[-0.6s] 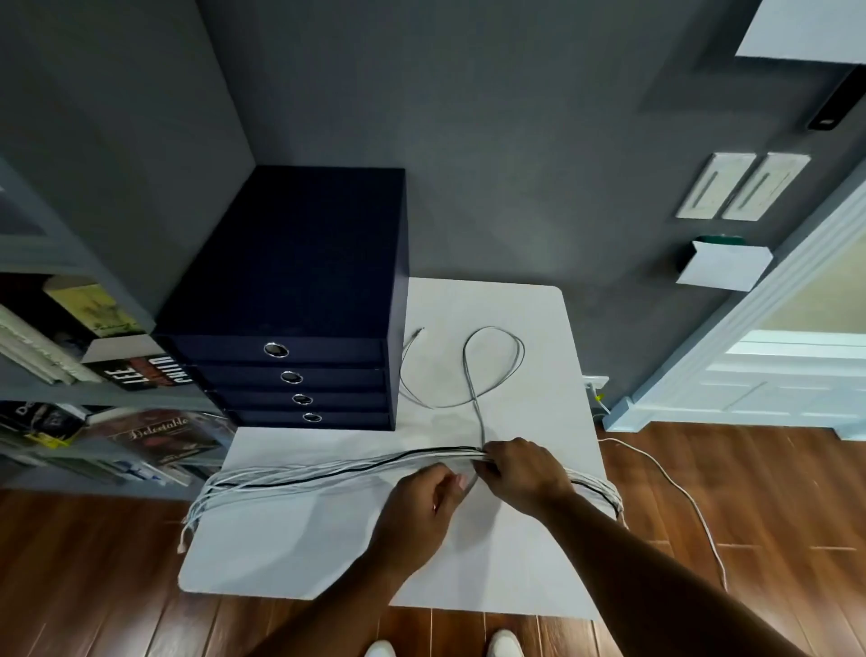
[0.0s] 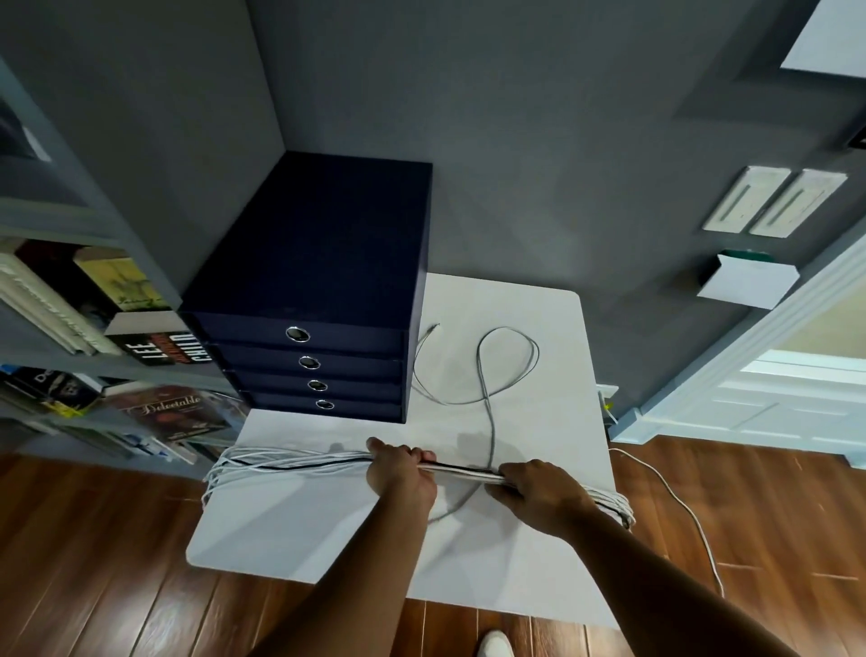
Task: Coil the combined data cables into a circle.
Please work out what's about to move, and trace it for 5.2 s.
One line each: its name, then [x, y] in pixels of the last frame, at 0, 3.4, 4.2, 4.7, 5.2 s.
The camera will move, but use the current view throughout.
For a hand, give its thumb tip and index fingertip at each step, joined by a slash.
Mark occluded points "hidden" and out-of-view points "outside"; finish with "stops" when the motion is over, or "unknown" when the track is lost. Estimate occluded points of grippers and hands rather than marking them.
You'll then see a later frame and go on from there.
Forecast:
bundle of white and black data cables: [440, 469] [420, 472] [440, 473] [458, 477] [451, 509]
left hand: [391, 444]/[402, 437] [307, 435]/[318, 432] [281, 425]/[284, 446] [312, 387]/[326, 418] [369, 384]/[362, 431]
right hand: [487, 483]/[506, 487] [418, 482]/[444, 475] [541, 478]/[558, 484] [528, 497]/[549, 475] [477, 482]/[474, 478]

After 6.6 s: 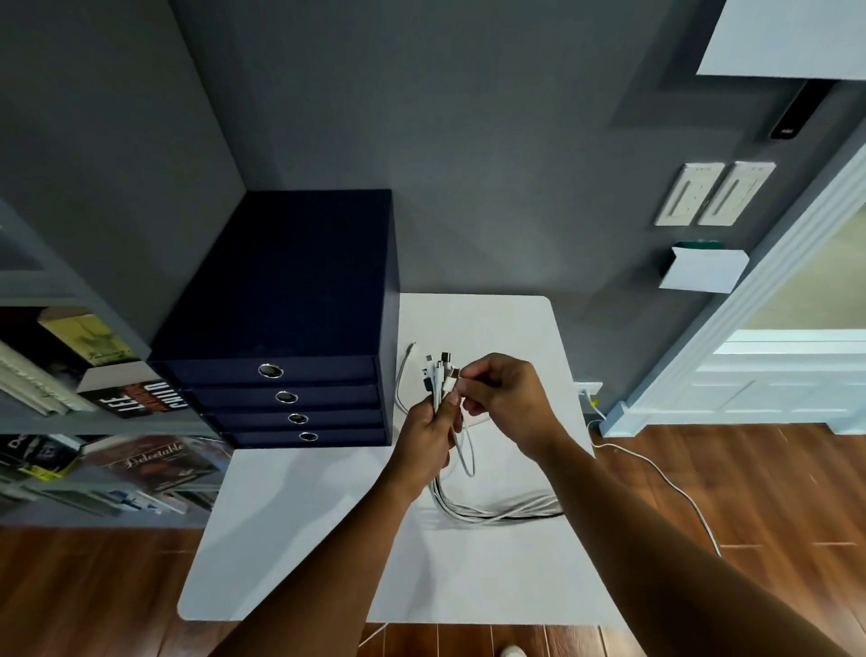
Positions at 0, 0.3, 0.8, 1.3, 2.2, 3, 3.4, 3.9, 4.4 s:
bundle of white and black data cables: [476, 516] [472, 511] [475, 517] [474, 458] [467, 486] [415, 499] [415, 503] [418, 503] [432, 505]
single light gray data cable: [468, 447] [471, 457] [455, 474] [505, 416] [535, 446] [463, 478] [468, 482] stops
left hand: [455, 389]/[456, 424] [469, 391]/[460, 423] [472, 397]/[459, 423] [443, 338]/[446, 369] [423, 411]/[410, 445] [285, 478]/[289, 472] [290, 496]/[249, 512] [395, 484]/[398, 477] [421, 501]/[409, 511]
right hand: [461, 386]/[465, 381] [461, 359]/[452, 337] [457, 361]/[453, 337] [451, 452]/[476, 479] [461, 495]/[495, 502] [419, 502]/[435, 502] [418, 506]/[431, 500] [421, 505]/[426, 493] [441, 515]/[452, 500]

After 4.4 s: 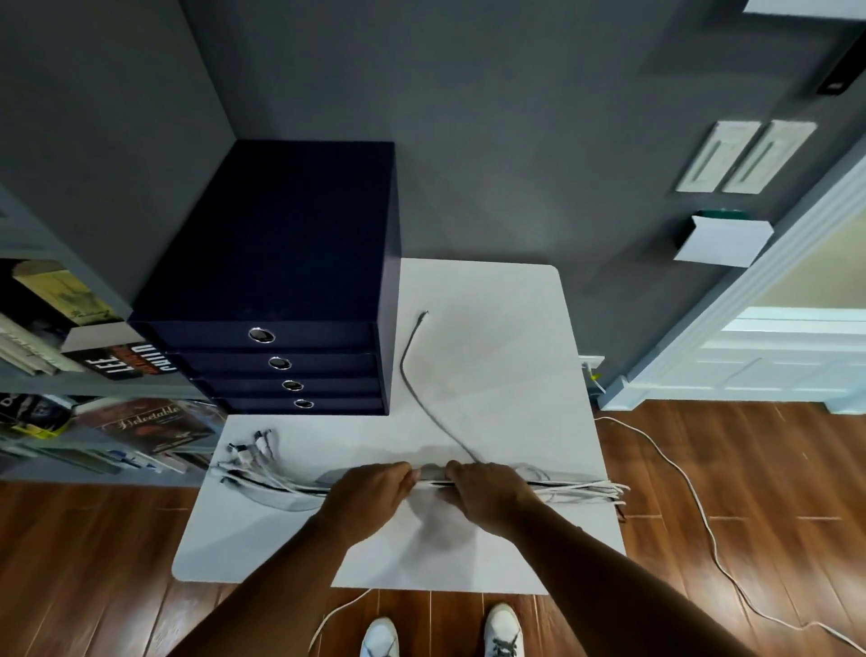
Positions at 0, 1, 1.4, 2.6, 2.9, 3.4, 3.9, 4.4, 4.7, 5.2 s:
bundle of white and black data cables: [430, 475] [425, 466] [495, 459] [469, 436] [459, 438] [550, 424] [530, 404] [513, 415] [525, 440] [523, 450]
single light gray data cable: [471, 452] [482, 417] [488, 415] [484, 459] [509, 469] [533, 468] hidden hidden hidden hidden
left hand: [420, 472]/[407, 481] [379, 460]/[369, 468] [496, 453]/[481, 471] [448, 433]/[425, 445] [438, 438]/[412, 462] [554, 419]/[530, 438] [522, 400]/[494, 419] [505, 409]/[469, 426] [531, 438]/[482, 436] [532, 445]/[483, 448]
right hand: [439, 486]/[451, 470] [503, 463]/[508, 456] [508, 462]/[510, 456] [538, 444]/[577, 451] [536, 442]/[573, 460] [551, 429]/[570, 439] [581, 417]/[603, 424] [630, 436]/[637, 446] [631, 429]/[633, 446] [579, 449]/[576, 451]

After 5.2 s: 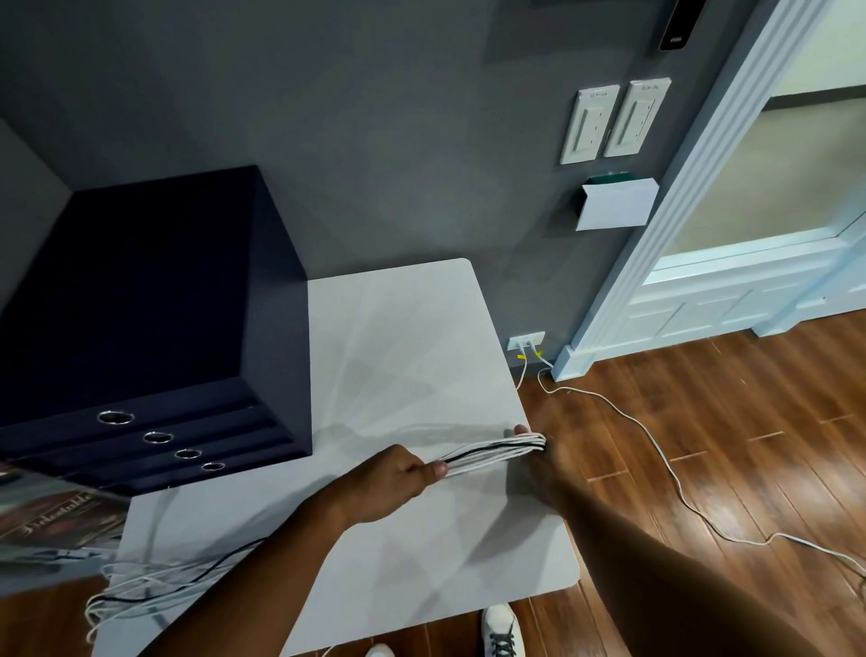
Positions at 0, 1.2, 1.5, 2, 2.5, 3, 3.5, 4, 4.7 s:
bundle of white and black data cables: [449, 463] [415, 478] [415, 475] [347, 485] [352, 486] [342, 504] [318, 511] [316, 520] [350, 497]
left hand: [447, 462]/[397, 478] [405, 477]/[370, 502] [410, 472]/[389, 497] [409, 498]/[409, 500] [333, 461]/[353, 465] [263, 495]/[271, 501] [250, 495]/[268, 503] [172, 530]/[164, 536] [214, 501]/[205, 502]
right hand: [511, 444]/[509, 447] [506, 459]/[506, 459] [437, 484]/[446, 452] [416, 474]/[431, 467] [412, 490]/[436, 483] [440, 495]/[454, 488] [313, 517]/[324, 500] [388, 515]/[404, 500] [406, 504]/[407, 473]

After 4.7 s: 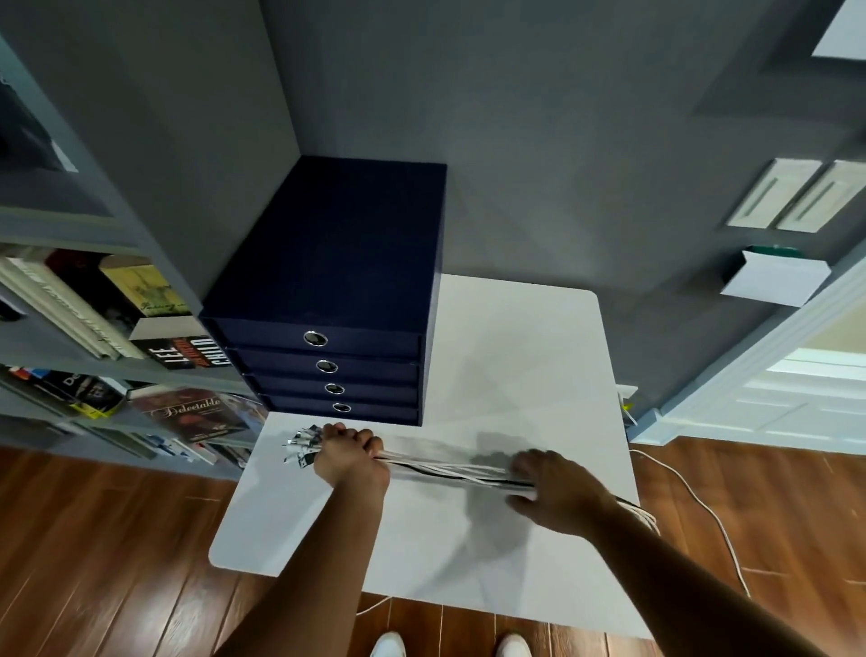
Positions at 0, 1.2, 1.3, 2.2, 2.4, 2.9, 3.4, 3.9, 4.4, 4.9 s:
bundle of white and black data cables: [460, 473] [503, 463] [507, 454] [485, 476] [491, 481] [467, 434] [486, 404] [494, 388] [542, 411] [553, 408]
left hand: [348, 435]/[347, 432] [372, 422]/[377, 426] [375, 419]/[378, 422] [364, 419]/[373, 427] [370, 424]/[380, 432] [429, 412]/[441, 429] [486, 383]/[471, 428] [483, 374]/[463, 415] [473, 383]/[469, 421] [488, 382]/[481, 426]
right hand: [507, 497]/[510, 471] [591, 465]/[601, 490] [602, 443]/[614, 473] [417, 477]/[432, 462] [419, 475]/[440, 480] [461, 436]/[488, 455] [483, 395]/[519, 415] [485, 386]/[522, 405] [494, 417]/[503, 438] [464, 474]/[460, 488]

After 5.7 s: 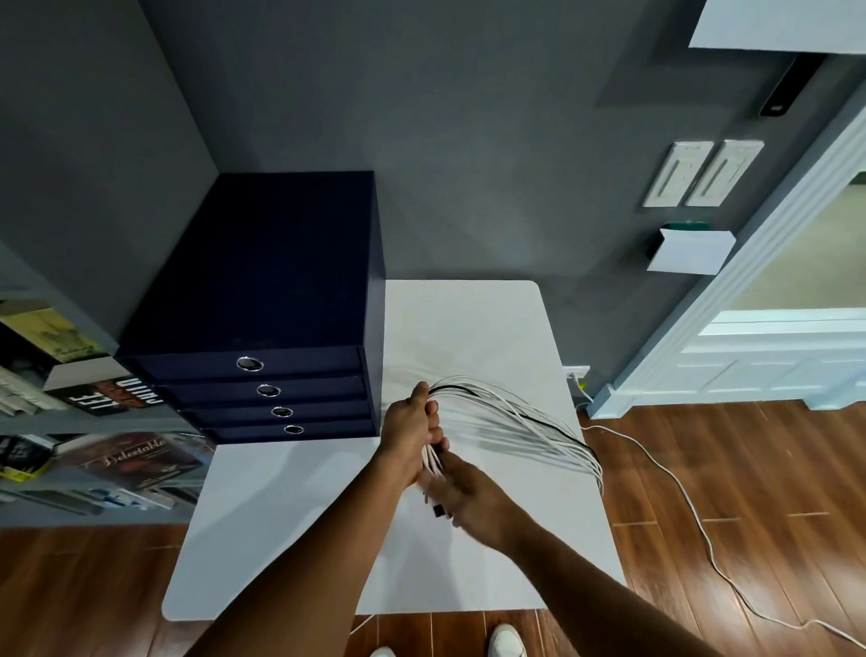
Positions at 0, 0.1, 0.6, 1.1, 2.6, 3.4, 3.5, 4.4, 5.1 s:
bundle of white and black data cables: [498, 402] [499, 399] [505, 393] [495, 399] [491, 395] [472, 414] [472, 424] [470, 344] [484, 354]
left hand: [427, 384]/[433, 413] [430, 383]/[432, 412] [451, 372]/[448, 405] [431, 377]/[438, 395] [425, 374]/[431, 406] [431, 387]/[413, 416] [429, 391]/[406, 416] [443, 355]/[432, 393] [424, 343]/[416, 378]
right hand: [419, 467]/[415, 469] [447, 434]/[423, 470] [430, 457]/[422, 473] [433, 449]/[435, 457] [405, 467]/[417, 460] [442, 407]/[439, 433] [439, 427]/[434, 454] [473, 313]/[481, 318] [493, 343]/[477, 373]

